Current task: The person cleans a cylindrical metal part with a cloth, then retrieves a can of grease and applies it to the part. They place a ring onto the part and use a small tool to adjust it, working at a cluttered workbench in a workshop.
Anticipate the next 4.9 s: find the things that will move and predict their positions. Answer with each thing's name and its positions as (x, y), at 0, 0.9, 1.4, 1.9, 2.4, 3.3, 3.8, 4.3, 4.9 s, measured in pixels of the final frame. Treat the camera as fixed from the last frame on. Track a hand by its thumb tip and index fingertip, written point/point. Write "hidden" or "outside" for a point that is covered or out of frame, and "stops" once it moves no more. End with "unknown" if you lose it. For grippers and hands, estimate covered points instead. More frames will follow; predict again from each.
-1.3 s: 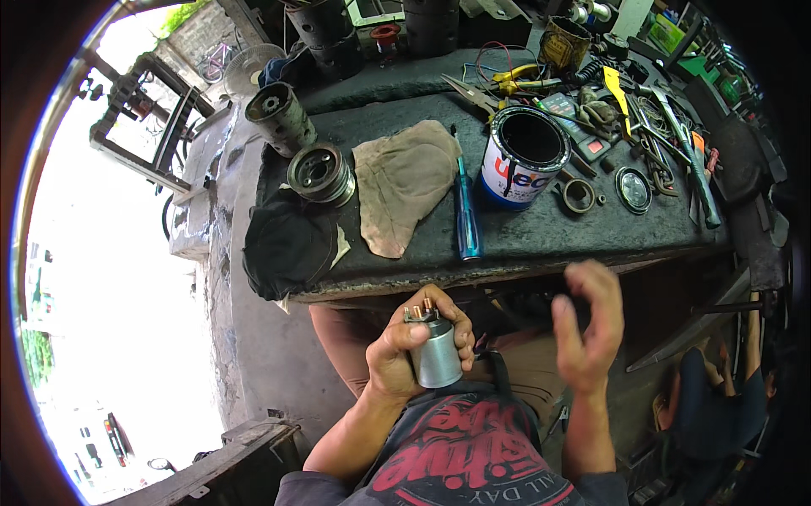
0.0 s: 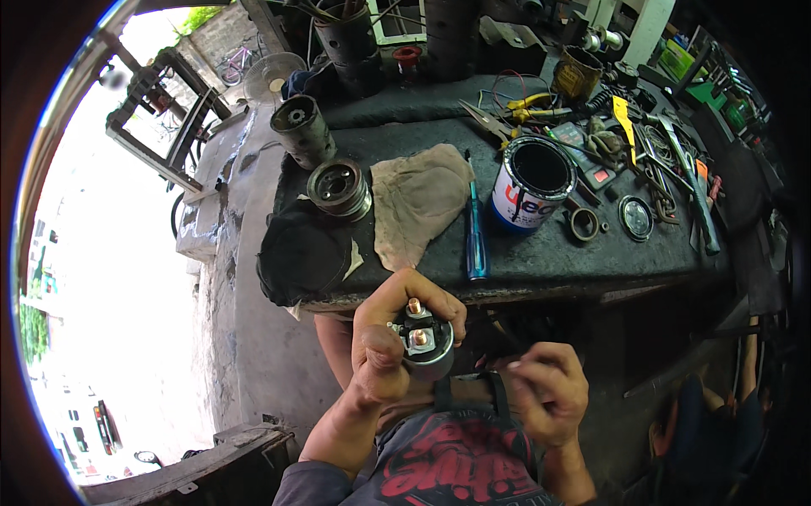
silver cylindrical starter solenoid with copper terminals: (424, 339) (421, 361) (432, 363) (440, 360) (442, 367) (414, 215) (398, 227) (399, 243) (396, 249)
thin dark metal file: hidden hidden hidden hidden hidden (573, 152) (602, 132) (637, 282) (507, 291)
left hand: (363, 355)/(449, 307) (374, 370)/(445, 333) (374, 371)/(450, 341) (425, 371)/(460, 333) (421, 382)/(458, 336) (395, 161)/(414, 190) (437, 235)/(409, 195) (425, 266)/(409, 221) (422, 269)/(407, 221)
right hand: (518, 383)/(518, 367) (495, 361)/(488, 342) (473, 404)/(464, 382) (481, 392)/(463, 368) (483, 402)/(461, 378) (592, 180)/(592, 160) (634, 134)/(630, 131) (624, 282)/(628, 262) (475, 292)/(490, 269)

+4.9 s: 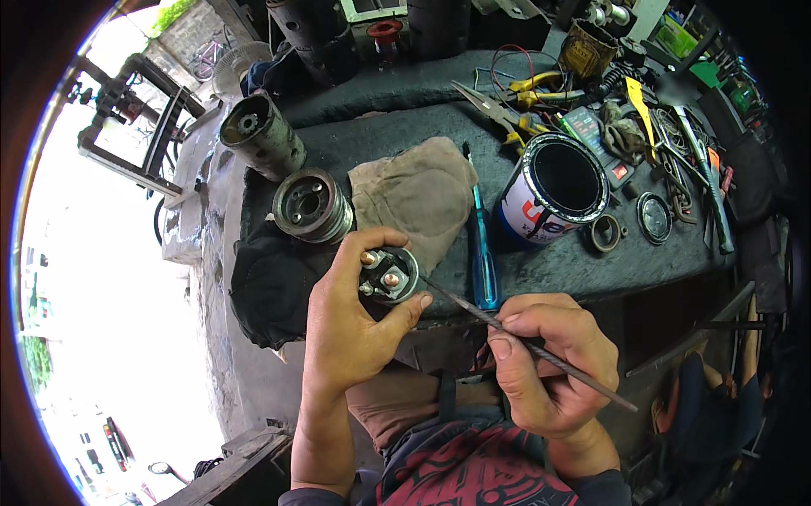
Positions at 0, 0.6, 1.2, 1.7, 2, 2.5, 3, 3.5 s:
silver cylindrical starter solenoid with copper terminals: (388, 276) (389, 281) (388, 276) (387, 274) (379, 277) (390, 207) (367, 248) (385, 257)
thin dark metal file: (528, 344) (524, 349) (526, 338) (530, 332) (720, 340) (569, 96) hidden hidden
left hand: (421, 298)/(399, 242) (422, 299)/(401, 246) (424, 295)/(401, 241) (420, 295)/(399, 242) (420, 300)/(397, 242) (425, 235)/(406, 182) (406, 279)/(387, 222) (341, 335)/(263, 278)
right hand: (489, 342)/(509, 320) (485, 344)/(501, 322) (488, 331)/(503, 312) (493, 328)/(507, 309) (686, 305)/(703, 290) (584, 105)/(593, 91) (686, 227)/(682, 223) (693, 261)/(691, 246)

